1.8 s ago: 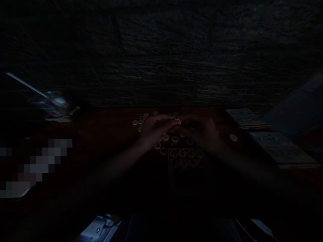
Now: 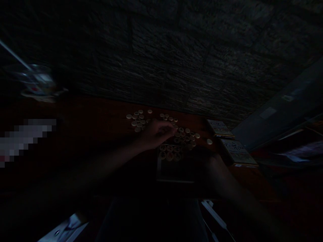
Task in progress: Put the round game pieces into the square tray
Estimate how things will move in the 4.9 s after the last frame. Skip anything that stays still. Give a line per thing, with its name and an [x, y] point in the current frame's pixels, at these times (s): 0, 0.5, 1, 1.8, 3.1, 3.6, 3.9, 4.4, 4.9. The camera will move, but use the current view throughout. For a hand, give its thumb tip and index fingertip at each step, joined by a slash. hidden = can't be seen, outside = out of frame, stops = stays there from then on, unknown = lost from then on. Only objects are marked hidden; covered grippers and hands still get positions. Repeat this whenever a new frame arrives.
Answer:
left hand: [176, 131]/[177, 133] [157, 102]/[162, 102] [149, 70]/[157, 75] [144, 112]/[149, 111] [154, 122]/[157, 122] [151, 120]/[157, 120] [152, 120]/[158, 121] [155, 122]/[159, 123] [142, 111]/[146, 110]
right hand: [192, 163]/[183, 163] [188, 122]/[186, 123] [184, 114]/[180, 110] [181, 114]/[179, 110] [180, 122]/[179, 120] [180, 122]/[176, 121] [181, 122]/[175, 121] [180, 122]/[175, 123] [190, 116]/[189, 114]

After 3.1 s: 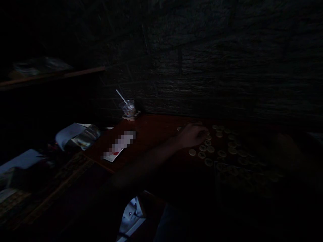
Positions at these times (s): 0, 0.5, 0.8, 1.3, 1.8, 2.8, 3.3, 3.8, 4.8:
left hand: [206, 134]/[210, 135] [203, 132]/[210, 133] [205, 133]/[211, 134] [208, 135]/[213, 136] [192, 123]/[197, 121] [207, 132]/[209, 131] [202, 130]/[204, 130] [182, 115]/[185, 113] [185, 134]/[187, 132]
right hand: [246, 136]/[244, 133] [247, 136]/[238, 134] [247, 136]/[238, 134] [247, 136]/[238, 136] [266, 128]/[262, 124] [252, 135]/[242, 134] [251, 136]/[243, 137] [260, 132]/[253, 131] [252, 136]/[244, 136]

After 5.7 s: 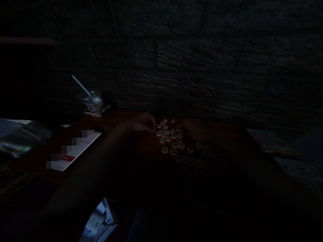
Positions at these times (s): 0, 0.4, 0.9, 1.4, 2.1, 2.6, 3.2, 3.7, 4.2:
left hand: [155, 132]/[156, 129] [157, 126]/[157, 126] [165, 128]/[168, 131] [167, 126]/[169, 129] [162, 134]/[166, 132] [160, 137]/[165, 132] [160, 134]/[161, 132] [163, 126]/[164, 126] [155, 114]/[157, 113]
right hand: [180, 131]/[175, 132] [180, 127]/[179, 131] [181, 140]/[176, 139] [181, 135]/[178, 138] [182, 126]/[178, 129] [176, 131]/[175, 136] [176, 132]/[175, 133] [173, 136]/[170, 139] [174, 136]/[171, 140]

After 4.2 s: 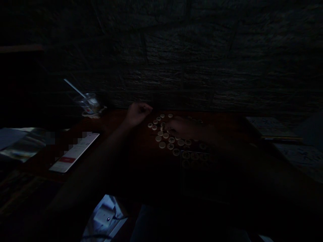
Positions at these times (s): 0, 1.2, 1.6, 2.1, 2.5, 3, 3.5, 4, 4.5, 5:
round wooden game piece: hidden [189, 125] [189, 125] [189, 125] [189, 125] [188, 124] [188, 122] [187, 120] [191, 125] [198, 133]
left hand: [152, 110]/[153, 109] [162, 138]/[165, 135] [164, 132]/[165, 133] [165, 123]/[166, 124] [182, 121]/[185, 122] [189, 122]/[188, 121] [191, 122]/[186, 123] [192, 123]/[189, 120] [192, 126]/[192, 124] [201, 141]/[201, 130]
right hand: [171, 131]/[169, 135] [244, 121]/[240, 124] [239, 130]/[234, 136] [224, 138]/[211, 133] [218, 139]/[205, 135] [218, 138]/[205, 132] [219, 137]/[207, 129] [220, 131]/[209, 126] [195, 129]/[191, 128] [195, 133]/[197, 137]

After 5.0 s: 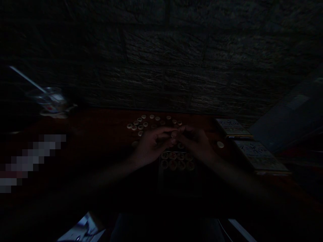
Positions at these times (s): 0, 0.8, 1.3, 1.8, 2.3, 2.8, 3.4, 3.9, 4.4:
left hand: [178, 141]/[178, 131] [174, 138]/[178, 133] [176, 140]/[178, 132] [175, 138]/[177, 131] [177, 138]/[178, 132] [174, 134]/[174, 129] [172, 131]/[173, 129] [176, 135]/[176, 133] [175, 136]/[176, 137]
right hand: [172, 134]/[174, 138] [171, 136]/[175, 140] [171, 139]/[173, 138] [172, 137]/[173, 138] [172, 136]/[172, 138] [171, 140]/[172, 135] [173, 136]/[173, 132] [172, 140]/[171, 133] [172, 143]/[170, 133]

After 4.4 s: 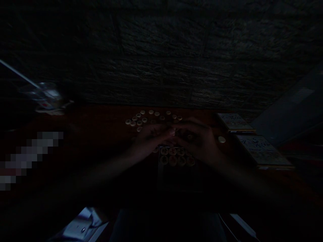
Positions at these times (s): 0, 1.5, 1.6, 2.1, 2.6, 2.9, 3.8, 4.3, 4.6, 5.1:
left hand: [175, 130]/[176, 132] [176, 132]/[177, 133] [175, 132]/[177, 133] [174, 131]/[176, 135] [175, 132]/[177, 133] [175, 135]/[175, 133] [176, 135]/[178, 132] [174, 130]/[175, 129] [177, 139]/[176, 133] [174, 134]/[174, 129]

